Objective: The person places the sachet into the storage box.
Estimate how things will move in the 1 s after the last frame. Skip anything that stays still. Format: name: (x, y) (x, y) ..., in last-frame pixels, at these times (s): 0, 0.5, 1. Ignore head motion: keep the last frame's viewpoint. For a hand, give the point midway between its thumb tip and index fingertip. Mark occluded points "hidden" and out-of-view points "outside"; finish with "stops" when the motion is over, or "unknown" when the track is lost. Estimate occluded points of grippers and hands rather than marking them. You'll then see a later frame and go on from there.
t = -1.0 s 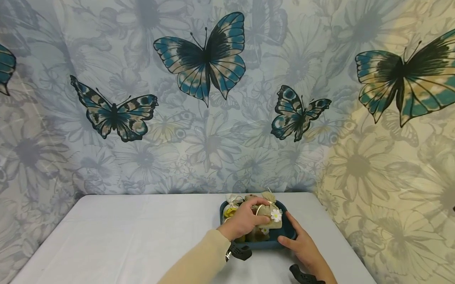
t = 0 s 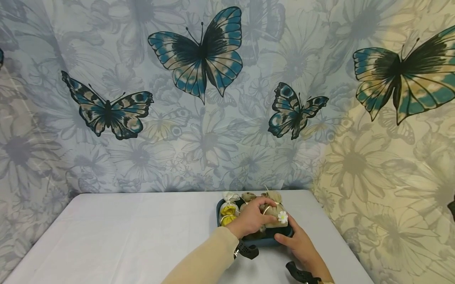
left hand: (284, 214) (282, 214) (271, 205)

